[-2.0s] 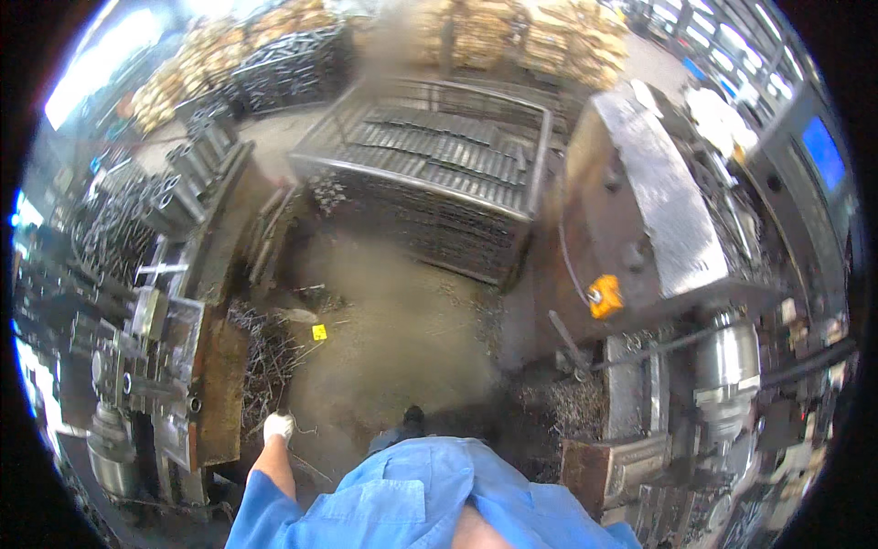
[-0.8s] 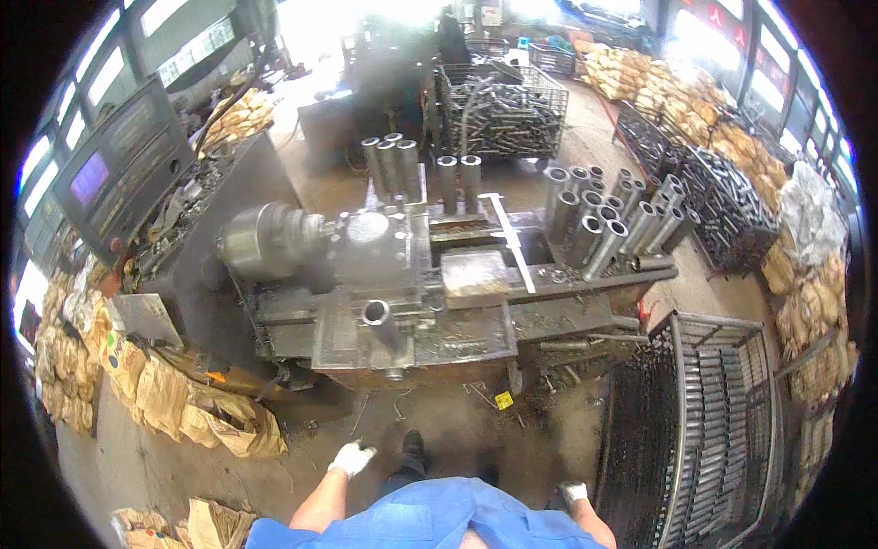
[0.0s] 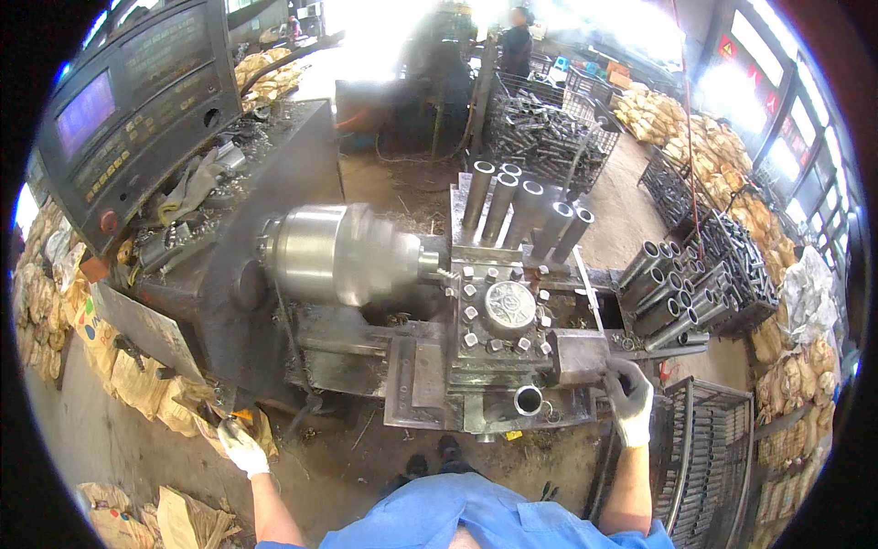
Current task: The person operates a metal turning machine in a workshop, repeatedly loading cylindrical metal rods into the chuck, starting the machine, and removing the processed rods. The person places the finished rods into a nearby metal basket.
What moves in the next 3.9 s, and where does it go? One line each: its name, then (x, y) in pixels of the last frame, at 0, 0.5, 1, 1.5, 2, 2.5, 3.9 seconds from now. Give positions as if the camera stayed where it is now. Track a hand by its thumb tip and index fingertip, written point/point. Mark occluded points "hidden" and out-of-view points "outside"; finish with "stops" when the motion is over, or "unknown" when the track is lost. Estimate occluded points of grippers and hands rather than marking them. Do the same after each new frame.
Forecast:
steel tube: (525, 402) (525, 402) (525, 402) (525, 402) (525, 402) (525, 402) (458, 271)
steel tube: (429, 259) (429, 259) (429, 259) (429, 259) (443, 262) (554, 266) hidden
left hand: (230, 424)/(222, 419) (311, 435)/(311, 432) (330, 471)/(324, 468) (341, 449)/(341, 449) (346, 444)/(345, 445) (358, 417)/(355, 409) (227, 431)/(242, 433)
right hand: (610, 376)/(609, 363) (436, 252)/(426, 201) (530, 274)/(527, 269) (500, 288)/(502, 279) (475, 283)/(461, 275) (543, 269)/(548, 256) (493, 290)/(492, 274)

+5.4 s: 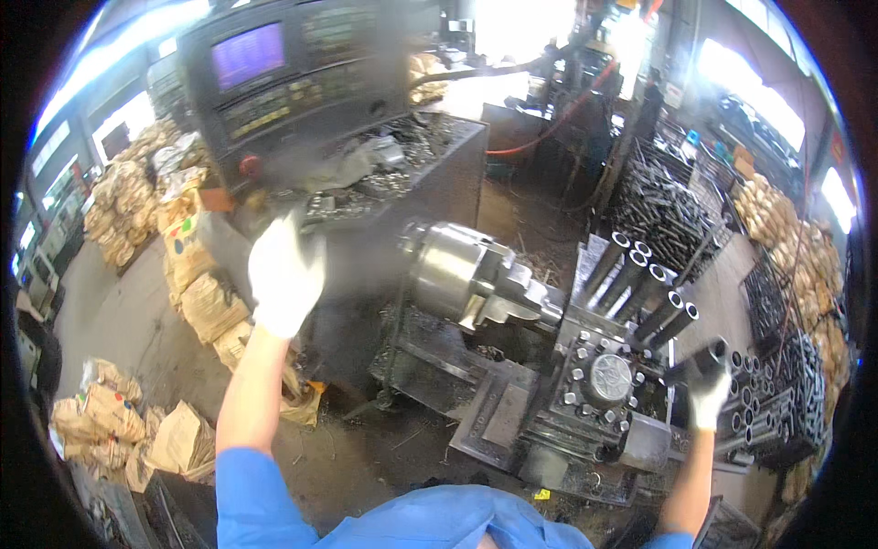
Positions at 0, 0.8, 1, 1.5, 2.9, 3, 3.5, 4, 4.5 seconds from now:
steel tube: (694, 365) (601, 501) (519, 520) outside hidden hidden hidden hidden hidden
left hand: (312, 237)/(294, 206) (486, 496)/(481, 463) (506, 547)/(497, 516) outside unknown
right hand: (690, 361)/(710, 345) (588, 520)/(611, 487) (504, 548)/(506, 530) outside unknown

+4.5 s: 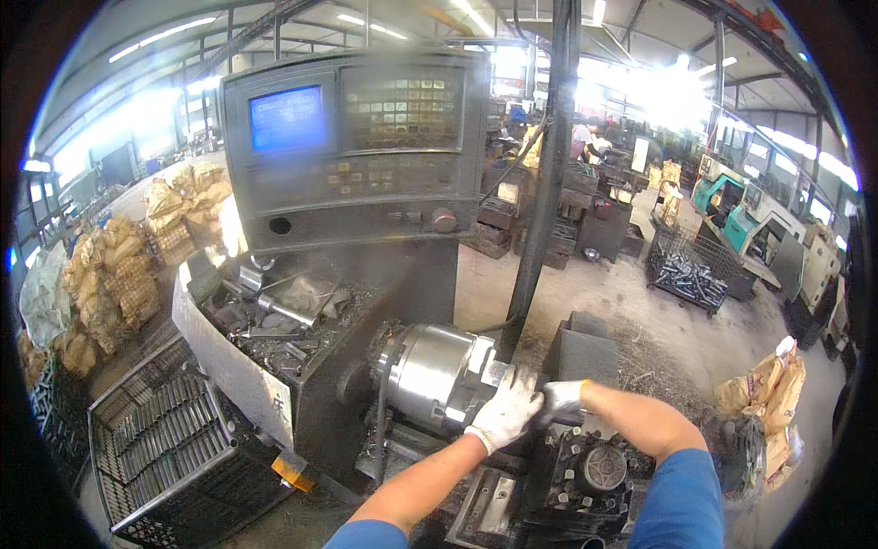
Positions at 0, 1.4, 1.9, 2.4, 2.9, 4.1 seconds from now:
steel tube: (590, 544) (573, 543) (579, 398) (535, 406) (542, 405) hidden
left hand: (522, 425)/(534, 392) (452, 363)/(470, 318) (373, 498)/(373, 492) (263, 478)/(284, 481) (275, 480)/(264, 472) outside
right hand: (554, 426)/(558, 417) (556, 548)/(572, 527) (613, 413)/(613, 402) (548, 417)/(542, 391) (678, 424)/(685, 405) outside

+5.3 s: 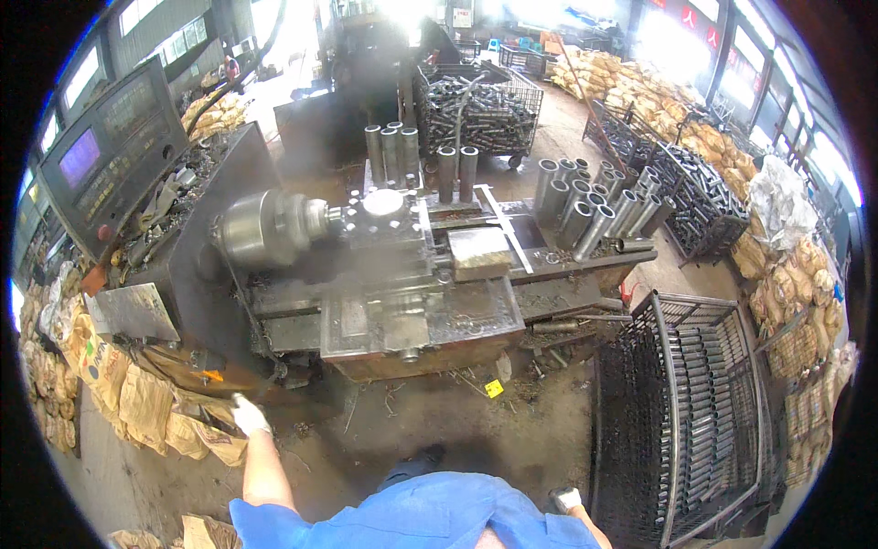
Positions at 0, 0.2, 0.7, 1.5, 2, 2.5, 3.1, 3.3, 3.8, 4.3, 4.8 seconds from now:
steel tube: hidden hidden hidden hidden hidden hidden (677, 402) (701, 371) (562, 339) (328, 327) (318, 241)
steel tube: hidden hidden hidden hidden hidden hidden (675, 412) (694, 380) (575, 367) (421, 313) (424, 302)
left hand: (235, 394)/(241, 401) (210, 389)/(206, 398) (261, 350)/(268, 349) (319, 133)/(304, 120) (555, 348)/(557, 338) (544, 400)/(535, 398) (553, 417)/(543, 416) (565, 411)/(556, 409) (533, 385)/(533, 362) (335, 342)/(309, 325) (339, 249)/(321, 243)
right hand: (549, 498)/(548, 496) (541, 497)/(541, 496) (550, 469)/(547, 473) (554, 489)/(557, 490) (690, 415)/(691, 414) (640, 441)/(641, 440) (682, 401)/(682, 406) (705, 384)/(707, 383) (606, 360)/(616, 347) (417, 325)/(422, 313) (428, 320)/(417, 291)

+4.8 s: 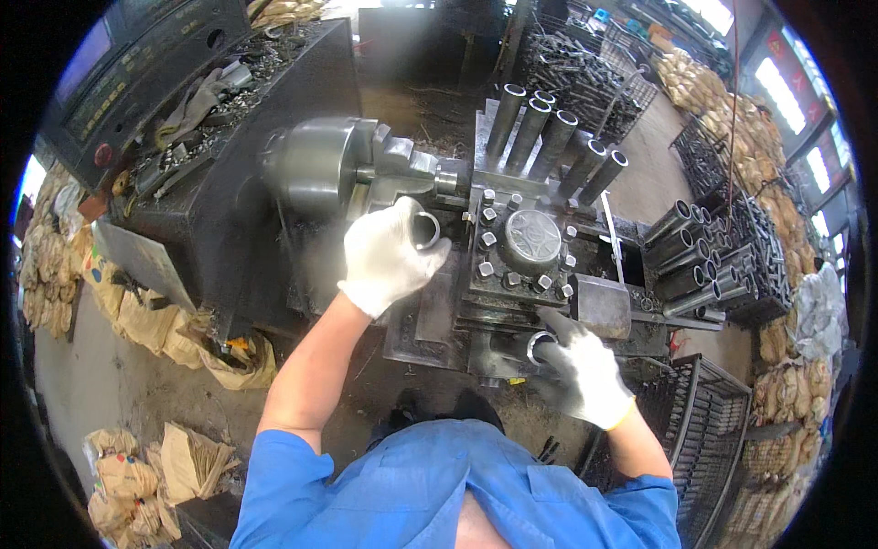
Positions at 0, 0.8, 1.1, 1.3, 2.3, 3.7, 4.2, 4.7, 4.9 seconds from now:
steel tube: (446, 181) (447, 185) (458, 200) (484, 204) (512, 188) hidden hidden (677, 223) (710, 233)
steel tube: (423, 231) (442, 295) (442, 295) (442, 295) (442, 295) (470, 193) (449, 184) stops
left hand: (448, 246)/(423, 230) (421, 226)/(432, 184) (437, 209)/(442, 179) (436, 203)/(445, 178) (409, 336)/(406, 328) (210, 362)/(227, 369) (213, 362)/(217, 362) (158, 135)/(133, 108) (147, 134)/(128, 110)
right hand: (539, 381)/(542, 349) (457, 210)/(459, 199) (482, 218)/(484, 217) (524, 222)/(512, 220) (534, 189)/(532, 175) (499, 220)/(493, 197) (538, 223)/(540, 213) (654, 223)/(672, 203) (685, 231)/(705, 210)

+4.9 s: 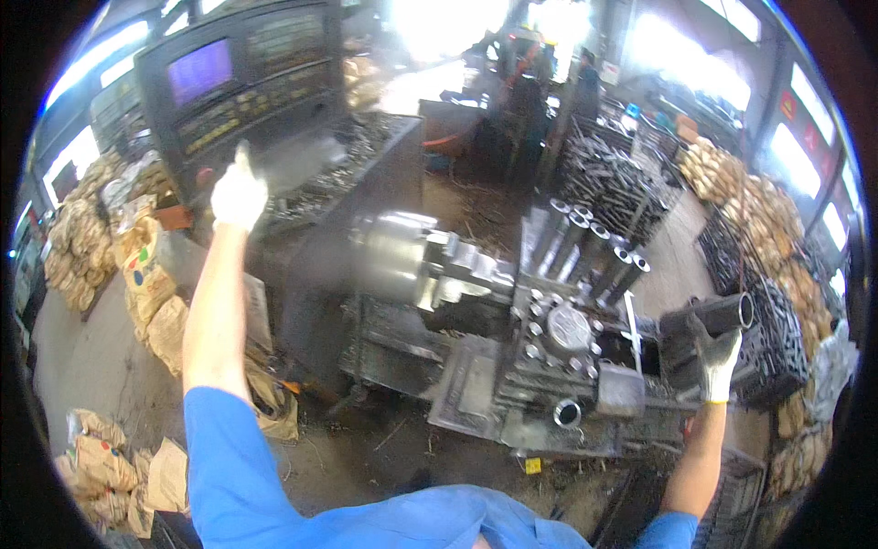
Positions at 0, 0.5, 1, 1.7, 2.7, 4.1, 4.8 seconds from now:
steel tube: (707, 318) (540, 492) outside hidden hidden hidden hidden
left hand: (252, 179)/(236, 149) (488, 526)/(477, 468) outside unknown
right hand: (687, 320)/(704, 301) (530, 521)/(517, 511) outside unknown

